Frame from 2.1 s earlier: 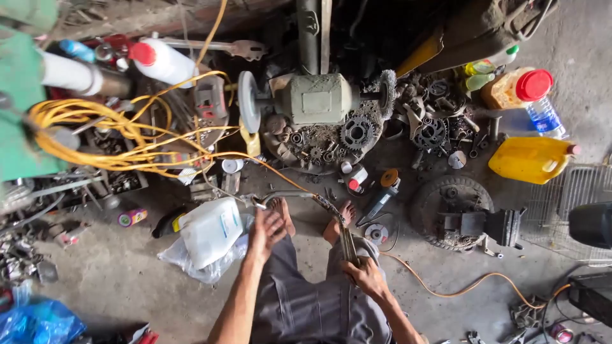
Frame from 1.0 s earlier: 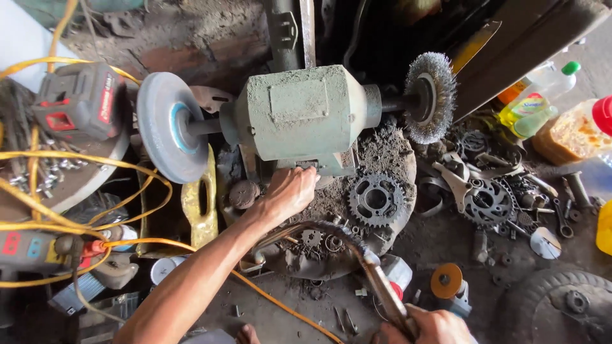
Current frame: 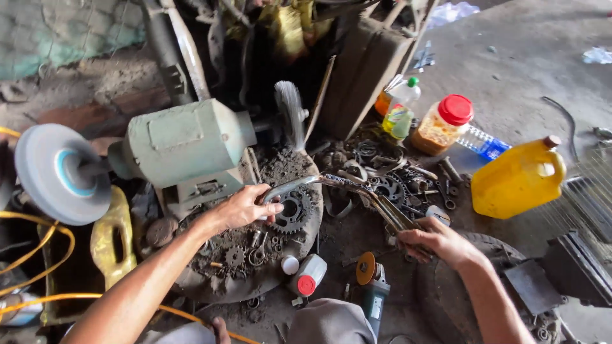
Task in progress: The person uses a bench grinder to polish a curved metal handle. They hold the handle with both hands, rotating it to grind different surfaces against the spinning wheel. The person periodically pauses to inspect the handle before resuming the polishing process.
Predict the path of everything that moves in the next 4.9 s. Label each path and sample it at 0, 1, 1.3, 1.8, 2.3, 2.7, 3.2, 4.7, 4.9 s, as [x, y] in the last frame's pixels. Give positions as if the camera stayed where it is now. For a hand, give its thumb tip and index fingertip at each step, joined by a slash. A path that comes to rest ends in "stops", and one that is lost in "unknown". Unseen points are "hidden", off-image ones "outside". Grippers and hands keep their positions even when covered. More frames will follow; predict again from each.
curved metal handle with a textured pedal end: [346, 183] [299, 177] [285, 177] [286, 179] [288, 173] [292, 160] [286, 145] [295, 154] [292, 155]
left hand: [282, 206]/[277, 207] [251, 204]/[257, 204] [238, 200]/[249, 204] [252, 201]/[250, 190] [247, 182]/[244, 182] [247, 170]/[248, 172] [246, 161]/[248, 161] [268, 180]/[267, 169] [265, 191]/[260, 180]
right hand: [396, 235]/[405, 251] [376, 167]/[381, 149] [362, 158]/[354, 153] [353, 138]/[344, 147] [335, 142]/[326, 150] [332, 138]/[324, 144] [317, 109]/[308, 118] [355, 117]/[350, 115] [350, 119]/[343, 119]

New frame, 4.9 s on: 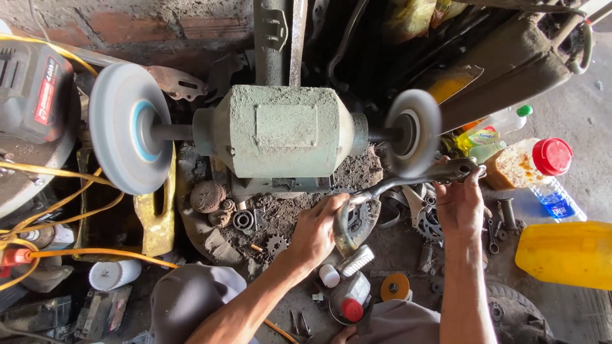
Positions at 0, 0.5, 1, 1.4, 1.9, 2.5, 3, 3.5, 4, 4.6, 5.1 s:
curved metal handle with a textured pedal end: [390, 183] [384, 182] [392, 174] [388, 172] [396, 169] [426, 168] [414, 170] [451, 188] [414, 203] [373, 173] [385, 174]
left hand: [347, 214]/[348, 201] [337, 216]/[334, 205] [335, 202]/[347, 190] [322, 216]/[325, 214] [348, 202]/[350, 207] [365, 202]/[368, 203] [346, 205]/[348, 208] [373, 226]/[378, 211] [330, 242]/[333, 220] [309, 225]/[309, 208] [324, 221]/[322, 211]
right hand: [479, 169]/[464, 160] [472, 172]/[455, 163] [492, 177]/[490, 173] [469, 179]/[485, 173] [516, 181]/[536, 177] [550, 192]/[579, 190] [518, 195]/[542, 191] [578, 272]/[582, 256] [478, 251]/[508, 229] [410, 209]/[427, 205] [425, 211]/[438, 206]

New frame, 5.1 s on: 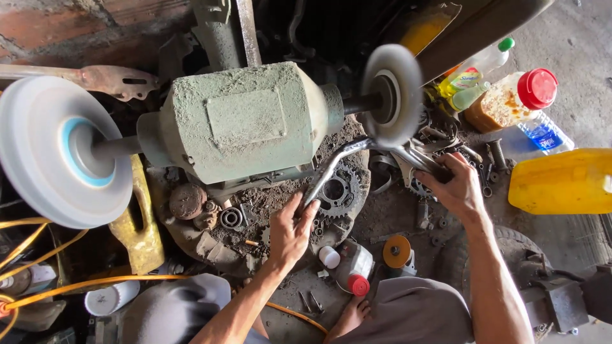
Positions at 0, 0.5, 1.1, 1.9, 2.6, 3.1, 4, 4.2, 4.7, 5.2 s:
curved metal handle with a textured pedal end: [371, 143] [384, 147] [402, 144] [418, 137] [433, 128] [436, 124] [444, 125] [454, 125] [433, 140] [403, 143]
left hand: [315, 207]/[311, 195] [326, 201]/[321, 187] [343, 190]/[338, 173] [353, 176]/[356, 169] [362, 171]/[360, 176] [358, 173]/[358, 180] [359, 173]/[367, 171] [371, 171]/[378, 167] [360, 178]/[361, 180] [337, 185]/[337, 185]
right hand: [417, 175]/[430, 167] [434, 182]/[448, 176] [453, 187]/[470, 183] [474, 186]/[493, 182] [494, 173]/[514, 173] [508, 146]/[538, 156] [520, 142]/[555, 155] [544, 160]/[585, 174] [485, 198]/[505, 194] [452, 191]/[471, 186]

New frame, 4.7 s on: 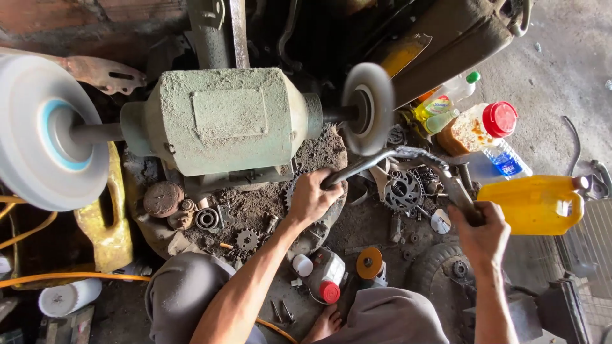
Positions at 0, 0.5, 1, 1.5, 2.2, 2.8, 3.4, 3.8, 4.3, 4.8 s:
curved metal handle with a textured pedal end: [406, 153] [380, 154] [410, 151] [397, 204] [379, 159] [352, 155] [373, 155] [383, 150] [365, 149] [374, 149]
left hand: [338, 184]/[339, 186] [317, 190]/[316, 190] [350, 179]/[350, 180] [336, 226]/[335, 218] [326, 201]/[319, 193] [313, 199]/[305, 195] [331, 189]/[324, 182] [341, 185]/[334, 184] [325, 183]/[318, 181] [341, 176]/[335, 171]
right hand: [452, 210]/[469, 207] [423, 203]/[440, 200] [452, 205]/[464, 205] [410, 197]/[421, 185] [385, 166]/[390, 164] [366, 161]/[373, 162] [381, 160]/[386, 163] [393, 163]/[402, 170] [380, 165]/[390, 170] [395, 162]/[403, 170]

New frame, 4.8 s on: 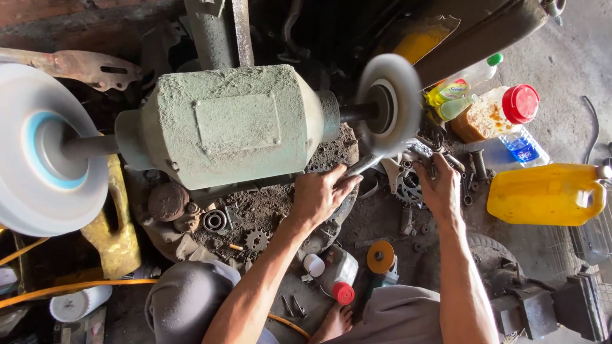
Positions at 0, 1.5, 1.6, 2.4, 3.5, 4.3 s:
curved metal handle with a textured pedal end: [390, 149] [503, 214] [478, 184] [394, 147] [432, 125] [443, 111]
left hand: [356, 182]/[348, 175] [375, 267]/[373, 244] [368, 260]/[365, 244] [321, 221]/[302, 215] [357, 193]/[351, 171] [365, 182]/[357, 167]
right hand: [412, 162]/[420, 170] [442, 243]/[415, 217] [458, 239]/[445, 200] [442, 139]/[434, 138] [517, 139]/[517, 131] [529, 123]/[534, 117]

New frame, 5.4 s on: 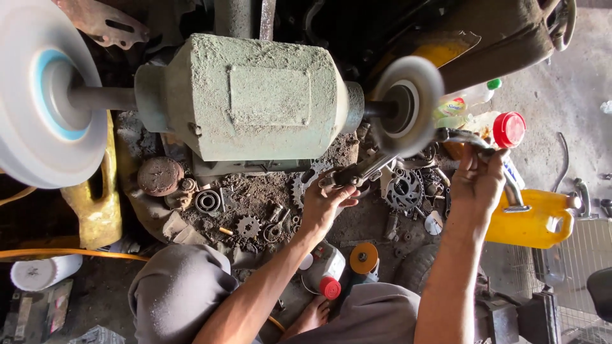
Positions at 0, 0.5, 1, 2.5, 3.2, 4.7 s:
curved metal handle with a textured pedal end: [442, 135] [441, 135] [448, 132] [399, 152] [391, 156] [397, 151]
left hand: [352, 189]/[346, 172] [367, 174]/[356, 160] [378, 164]/[359, 157] [373, 206]/[362, 188] [399, 173]/[380, 160] [344, 230]/[330, 198]
right hand: [504, 151]/[491, 146] [516, 167]/[509, 159] [521, 170]/[515, 162] [417, 163]/[408, 159] [394, 157]/[392, 154] [432, 152]/[424, 155]

